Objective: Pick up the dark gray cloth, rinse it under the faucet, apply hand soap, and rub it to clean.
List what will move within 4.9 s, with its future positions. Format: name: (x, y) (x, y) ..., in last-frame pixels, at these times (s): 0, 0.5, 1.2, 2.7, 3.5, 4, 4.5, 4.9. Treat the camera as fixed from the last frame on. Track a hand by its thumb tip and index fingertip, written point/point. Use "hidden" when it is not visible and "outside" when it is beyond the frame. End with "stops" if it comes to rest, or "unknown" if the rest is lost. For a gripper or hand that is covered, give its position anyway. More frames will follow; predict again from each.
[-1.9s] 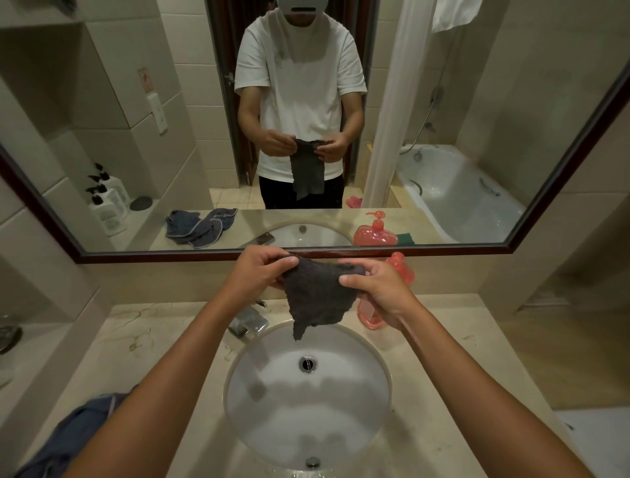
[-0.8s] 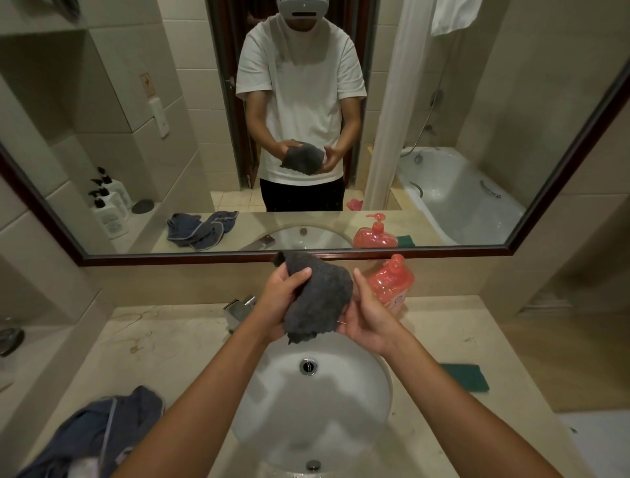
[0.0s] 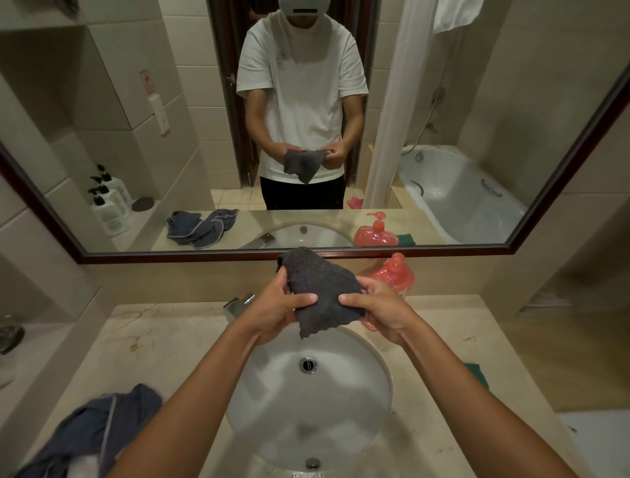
dark gray cloth: (321, 291) (324, 303) (327, 306) (328, 288) (331, 301) (331, 304) (328, 301) (341, 297)
left hand: (318, 300)/(309, 262) (312, 276)/(320, 276) (301, 275)/(291, 267) (311, 275)/(317, 267) (318, 297)/(319, 283) (315, 303)/(311, 278) (312, 309)/(315, 288) (329, 295)/(329, 289)
right hand: (339, 296)/(334, 283) (338, 278)/(333, 279) (351, 279)/(351, 278) (352, 271)/(345, 257) (351, 283)/(349, 279) (354, 288)/(348, 275) (350, 306)/(348, 279) (370, 296)/(367, 291)

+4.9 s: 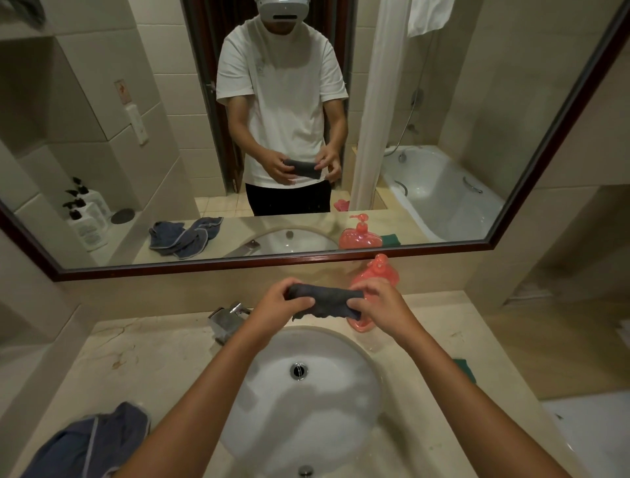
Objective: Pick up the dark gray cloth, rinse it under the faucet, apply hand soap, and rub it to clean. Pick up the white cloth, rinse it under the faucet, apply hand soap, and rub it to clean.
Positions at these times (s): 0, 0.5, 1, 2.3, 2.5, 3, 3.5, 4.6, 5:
dark gray cloth: (326, 301) (396, 320) (442, 370) (450, 371) stops
white cloth: outside outside outside outside outside outside outside outside (27, 468)
blue towel with light trim: (89, 443) (89, 443) (89, 443) (89, 443) (89, 443) (89, 443) (68, 472) outside outside
left hand: (312, 300)/(311, 294) (383, 310)/(386, 317) (436, 358)/(435, 362) (313, 360)/(287, 345) (236, 391)/(211, 379) outside outside outside outside/(5, 472)
right hand: (352, 299)/(349, 294) (425, 319)/(423, 314) (473, 366)/(473, 363) (343, 340)/(345, 321) (269, 365)/(274, 341) (91, 458)/(113, 423) outside (79, 446)/(79, 456) (39, 436)/(29, 462)

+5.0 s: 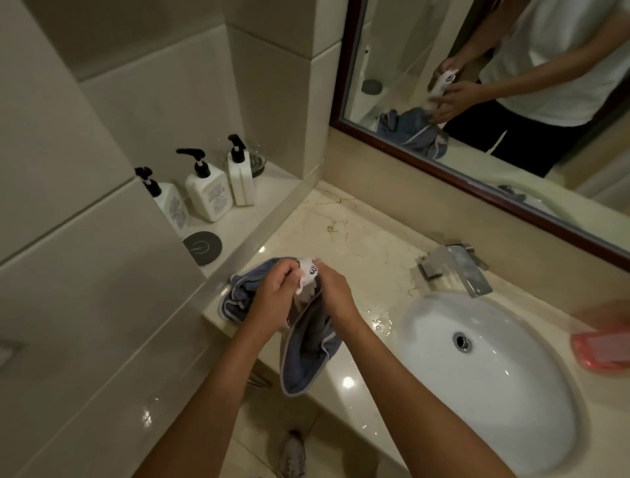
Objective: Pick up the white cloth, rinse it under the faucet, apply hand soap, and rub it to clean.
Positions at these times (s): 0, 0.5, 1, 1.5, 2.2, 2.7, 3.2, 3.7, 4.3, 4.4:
white cloth: (305, 283) (324, 250) (429, 184) (557, 234) (622, 321) (554, 340) (550, 356) (561, 350) (465, 343) (457, 344)
blue towel with light trim: (297, 325) (297, 302) stops
left hand: (300, 270)/(303, 279) (315, 206)/(323, 198) (403, 160)/(420, 176) (578, 168)/(609, 179) outside (571, 315)/(561, 313) (533, 329)/(537, 346) (562, 324)/(569, 333) (462, 323)/(466, 330) (455, 317)/(460, 324)
right hand: (316, 264)/(303, 278) (353, 183)/(327, 200) (523, 76)/(506, 83) outside/(597, 189) outside (596, 331)/(570, 334) (600, 322)/(586, 330) (599, 311)/(568, 325) (509, 301)/(500, 302) (499, 288)/(492, 283)

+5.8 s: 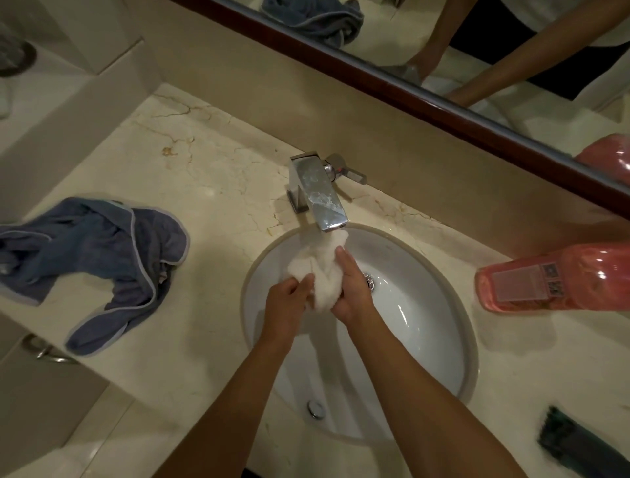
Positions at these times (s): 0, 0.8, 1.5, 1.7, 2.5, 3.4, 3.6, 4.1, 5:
white cloth: (321, 268) (331, 286) (315, 269) (324, 265) (324, 260) (325, 263) (322, 264) (326, 262) (333, 263)
left hand: (308, 275)/(314, 286) (319, 248)/(324, 252) (298, 245)/(306, 251) (313, 239)/(323, 257) (313, 245)/(311, 239) (310, 248)/(320, 247) (315, 242)/(325, 248) (313, 244)/(325, 250) (316, 241)/(323, 244)
right hand: (335, 250)/(323, 248) (351, 263)/(333, 269) (325, 243)/(319, 242) (331, 249)/(321, 253) (331, 246)/(320, 244) (329, 248)/(320, 244) (331, 252)/(320, 249) (333, 248)/(322, 255) (375, 191)/(364, 185)

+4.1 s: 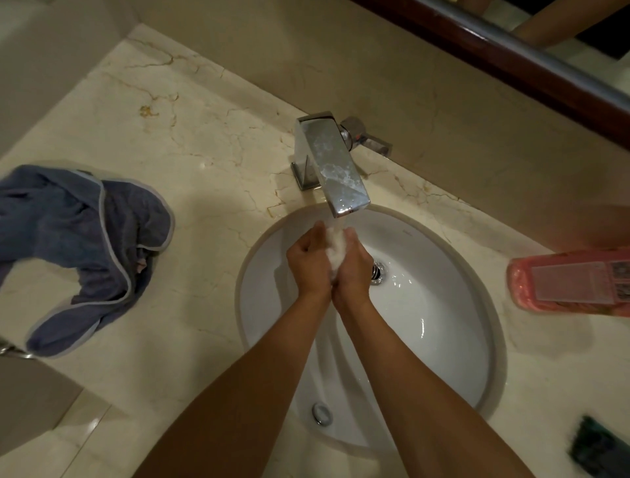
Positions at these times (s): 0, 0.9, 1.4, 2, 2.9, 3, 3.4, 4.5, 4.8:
white cloth: (335, 249) (343, 251) (357, 269) (471, 326) (588, 389) (589, 393) (626, 397) (625, 411) (603, 402)
left hand: (321, 228)/(335, 236) (325, 225)/(333, 228) (332, 237)/(351, 243) (467, 287)/(469, 267) (628, 416)/(607, 332) (628, 404)/outside outside outside outside/(607, 332)
right hand: (344, 232)/(331, 240) (401, 165)/(386, 157) (404, 177)/(373, 167) (507, 302)/(479, 298) (627, 365)/outside (628, 367)/(622, 357) outside outside/(622, 336) outside

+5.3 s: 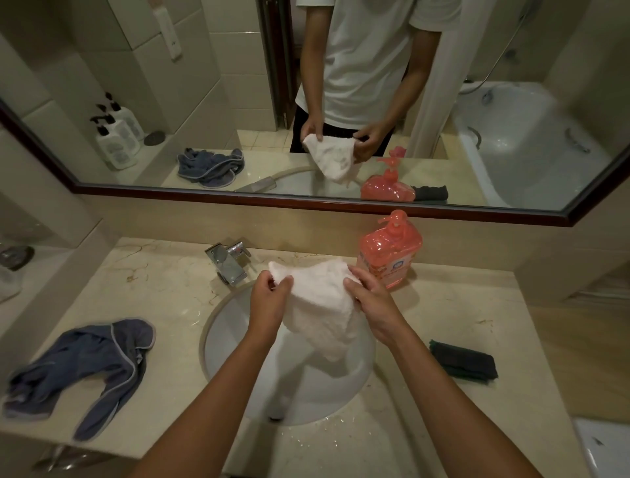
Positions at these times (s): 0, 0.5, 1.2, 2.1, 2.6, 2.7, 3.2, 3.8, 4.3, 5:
white cloth: (319, 305) (337, 312) (325, 309) (333, 307) (337, 303) (337, 294) (355, 264) (373, 247) (374, 247) (326, 267)
left hand: (289, 279)/(285, 289) (310, 260)/(318, 260) (353, 285)/(348, 290) (328, 263)/(345, 276) (343, 266)/(356, 280) (337, 259)/(353, 275) (334, 237)/(356, 243) (354, 220)/(382, 227) (353, 219)/(383, 225) (300, 235)/(328, 238)
right hand: (344, 280)/(345, 265) (331, 259)/(323, 257) (337, 249)/(336, 263) (345, 263)/(340, 259) (354, 256)/(347, 253) (370, 249)/(364, 246) (401, 201)/(391, 208) (400, 206)/(388, 214) (398, 208)/(386, 216) (361, 244)/(349, 251)

